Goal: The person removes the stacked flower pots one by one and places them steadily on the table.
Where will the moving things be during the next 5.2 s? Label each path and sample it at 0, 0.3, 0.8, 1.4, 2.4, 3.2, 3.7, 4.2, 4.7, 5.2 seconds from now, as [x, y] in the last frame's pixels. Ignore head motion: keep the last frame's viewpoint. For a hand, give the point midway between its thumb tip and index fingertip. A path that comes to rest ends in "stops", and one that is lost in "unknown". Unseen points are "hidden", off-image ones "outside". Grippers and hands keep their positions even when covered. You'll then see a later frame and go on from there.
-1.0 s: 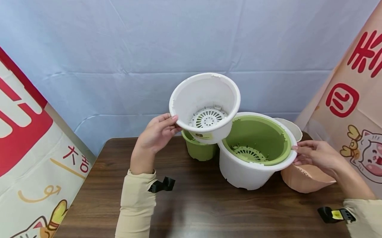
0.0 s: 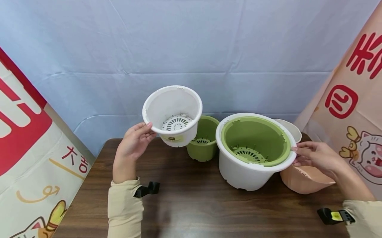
small white flower pot with yellow label: [173, 116] [166, 118] [157, 122] [156, 128] [161, 140] [160, 144] [160, 143] stops
left hand: [157, 125] [150, 126] [144, 129] [144, 134] [152, 145] [152, 147] [153, 148] [153, 148] stops

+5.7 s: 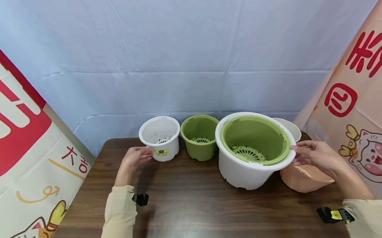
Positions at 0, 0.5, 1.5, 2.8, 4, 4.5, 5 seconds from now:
left hand: [155, 147] [159, 151] [172, 152] [172, 152] [175, 151] [175, 151] [187, 146]

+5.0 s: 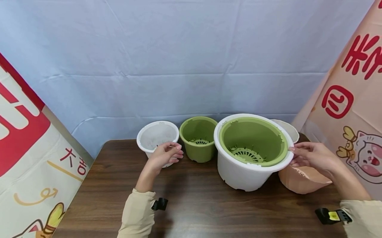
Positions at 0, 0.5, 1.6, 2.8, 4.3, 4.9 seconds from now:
left hand: [185, 147] [205, 141] [222, 136] [229, 139] [226, 137] [226, 137]

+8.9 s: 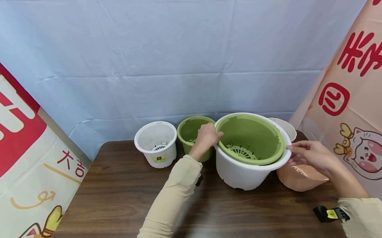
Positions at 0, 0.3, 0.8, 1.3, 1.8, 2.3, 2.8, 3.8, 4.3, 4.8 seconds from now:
large green flower pot: [250, 139] [251, 139] [253, 139] [255, 138] [253, 136] [251, 132] [250, 125] [236, 105] [214, 100] [184, 104]
left hand: [223, 134] [223, 134] [224, 131] [225, 129] [220, 128] [218, 127] [215, 121] [197, 105] [175, 102] [149, 109]

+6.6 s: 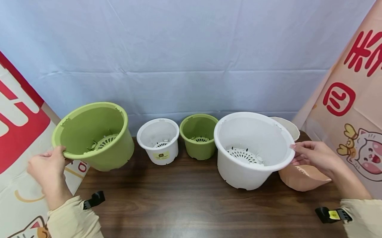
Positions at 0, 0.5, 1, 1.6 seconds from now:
large green flower pot: [94, 136] [102, 145] [109, 149] [113, 145]
left hand: [69, 151] [80, 157] [90, 160] [95, 155]

